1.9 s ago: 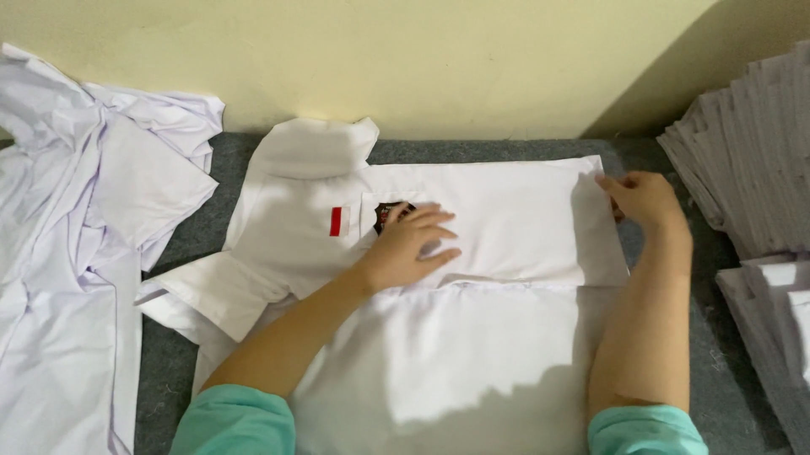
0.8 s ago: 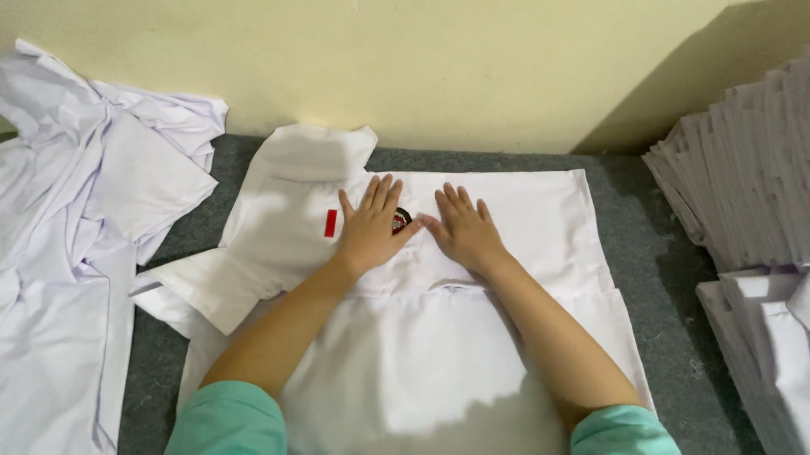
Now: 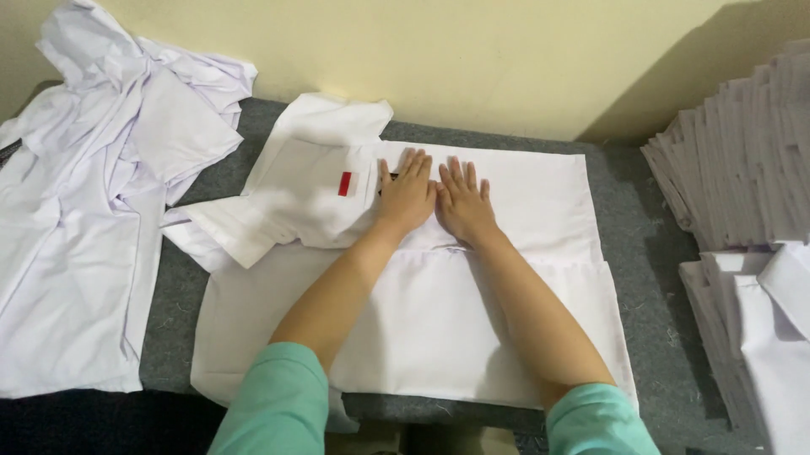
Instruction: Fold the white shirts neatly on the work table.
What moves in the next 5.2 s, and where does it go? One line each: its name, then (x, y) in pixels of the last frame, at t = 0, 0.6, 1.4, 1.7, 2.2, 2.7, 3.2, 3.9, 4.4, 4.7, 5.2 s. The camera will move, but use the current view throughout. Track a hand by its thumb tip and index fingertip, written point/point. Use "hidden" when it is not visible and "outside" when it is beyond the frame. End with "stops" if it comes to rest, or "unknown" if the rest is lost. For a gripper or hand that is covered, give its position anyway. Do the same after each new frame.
white short-sleeved shirt with badge and flag patch: (402, 255) (401, 253) (396, 248) (401, 249) (401, 247) (406, 244) (405, 241) (404, 238) (406, 251) (416, 256) (432, 262)
left hand: (434, 180)/(422, 159) (310, 169)/(295, 149) (337, 180)/(322, 159) (316, 177)/(300, 155) (283, 192)/(277, 183) (235, 211)/(217, 223) (227, 207)/(224, 221) (213, 201)/(212, 211) (372, 193)/(351, 172) (324, 179)/(297, 160) (293, 170)/(279, 169)
right hand: (443, 183)/(449, 162) (573, 188)/(585, 173) (554, 206)/(566, 189) (572, 211)/(582, 191) (586, 215)/(600, 209) (600, 240)/(614, 263) (610, 238)/(616, 253) (612, 242)/(622, 255) (483, 206)/(498, 182) (521, 179)/(538, 169) (365, 130)/(352, 111)

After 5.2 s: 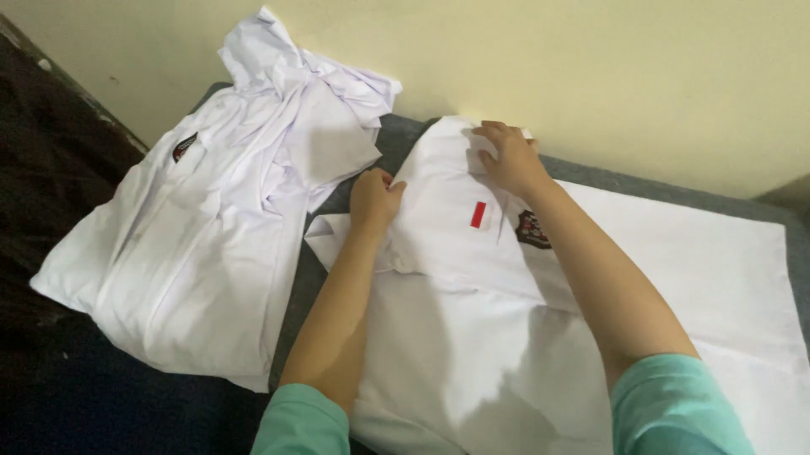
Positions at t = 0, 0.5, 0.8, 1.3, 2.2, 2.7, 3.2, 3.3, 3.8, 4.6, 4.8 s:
white short-sleeved shirt with badge and flag patch: (532, 303) (518, 293) (509, 290) (508, 291) (510, 281) (520, 283) (522, 285) (519, 283) (515, 289) (502, 291) (501, 286)
left hand: (403, 186)/(389, 184) (387, 172)/(388, 176) (388, 169)/(381, 176) (379, 169)/(380, 174) (442, 170)/(432, 156) (467, 200)/(454, 173) (528, 262)/(517, 221) (509, 258)/(496, 218) (419, 248)/(403, 215) (323, 261)/(319, 228) (314, 250)/(315, 214)
right hand: (483, 157)/(473, 137) (425, 131)/(427, 131) (412, 122)/(427, 125) (517, 122)/(526, 133) (513, 181)/(532, 163) (709, 274)/(729, 256) (541, 266)/(560, 240) (573, 268)/(589, 243) (754, 334)/(775, 321) (759, 356)/(768, 371) (758, 357)/(767, 368)

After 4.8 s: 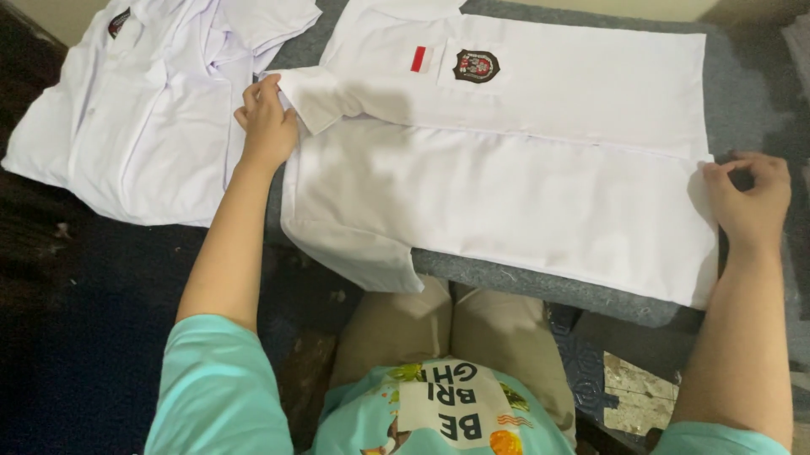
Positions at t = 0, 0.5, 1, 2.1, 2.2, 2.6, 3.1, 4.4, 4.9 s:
white short-sleeved shirt with badge and flag patch: (471, 131) (483, 137) (493, 131) (485, 129) (486, 127) (487, 130) (496, 130) (471, 130) (465, 132)
left hand: (285, 119)/(280, 80) (292, 98)/(271, 88) (288, 101)/(286, 101) (280, 97)/(279, 85) (290, 87)/(286, 88) (312, 83)/(304, 94) (353, 83)/(331, 53) (339, 199)/(319, 166) (291, 163)/(284, 165)
right hand: (712, 167)/(719, 176) (725, 169)/(729, 171) (714, 148)/(724, 157) (712, 143)/(724, 162) (715, 140)/(727, 159) (719, 146)/(730, 160) (717, 126)/(749, 115) (627, 222)/(661, 199) (623, 228)/(655, 204)

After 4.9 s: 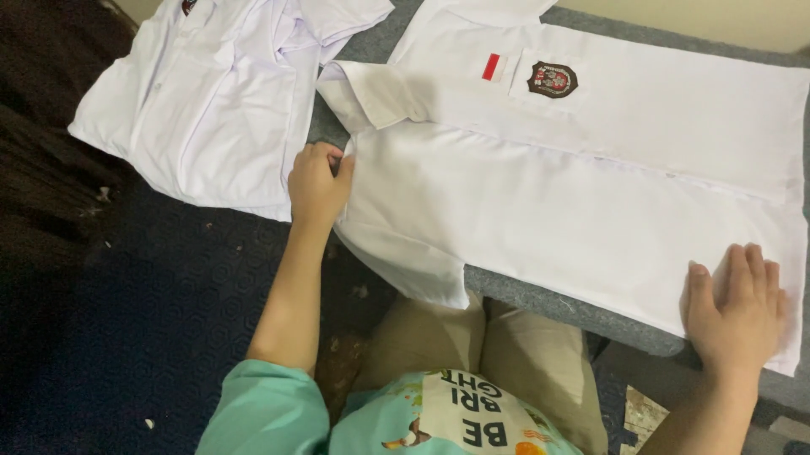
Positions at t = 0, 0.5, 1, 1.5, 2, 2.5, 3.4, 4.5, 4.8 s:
white short-sleeved shirt with badge and flag patch: (538, 148) (536, 148) (538, 148) (546, 149) (546, 149) (560, 160) (573, 167) stops
left hand: (349, 159)/(341, 161) (358, 160)/(347, 150) (377, 170)/(378, 156) (418, 220)/(416, 217) (299, 152)/(297, 104) (399, 123)/(428, 100) (439, 112)/(447, 101) (447, 110)/(451, 104) (446, 114)/(449, 110)
right hand: (699, 270)/(736, 248) (697, 272)/(732, 250) (696, 272)/(731, 251) (695, 267)/(728, 247) (696, 268)/(749, 246) (496, 206)/(488, 189) (447, 136)/(446, 131) (453, 124)/(462, 126) (454, 126)/(461, 129)

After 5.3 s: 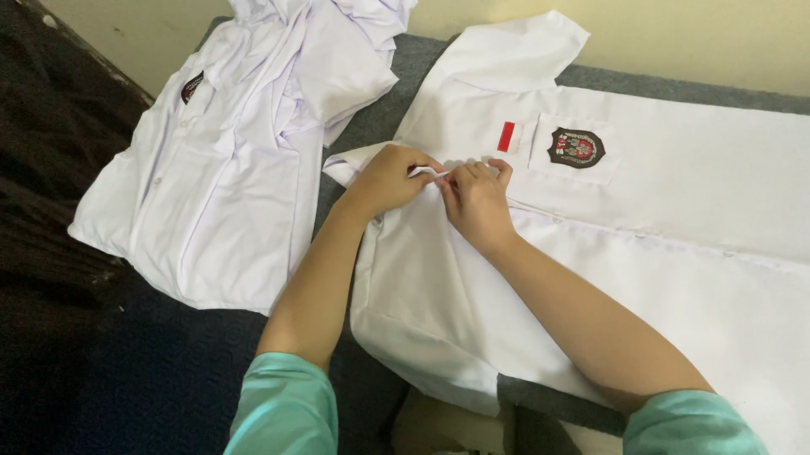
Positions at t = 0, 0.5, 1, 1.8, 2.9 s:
left hand: (431, 180)/(438, 174) (432, 183)/(435, 178) (430, 188)/(432, 180) (435, 187)/(434, 185) (408, 154)/(380, 134)
right hand: (440, 183)/(450, 188) (435, 186)/(447, 181) (436, 185)/(443, 186) (446, 185)/(444, 185) (460, 188)/(456, 182)

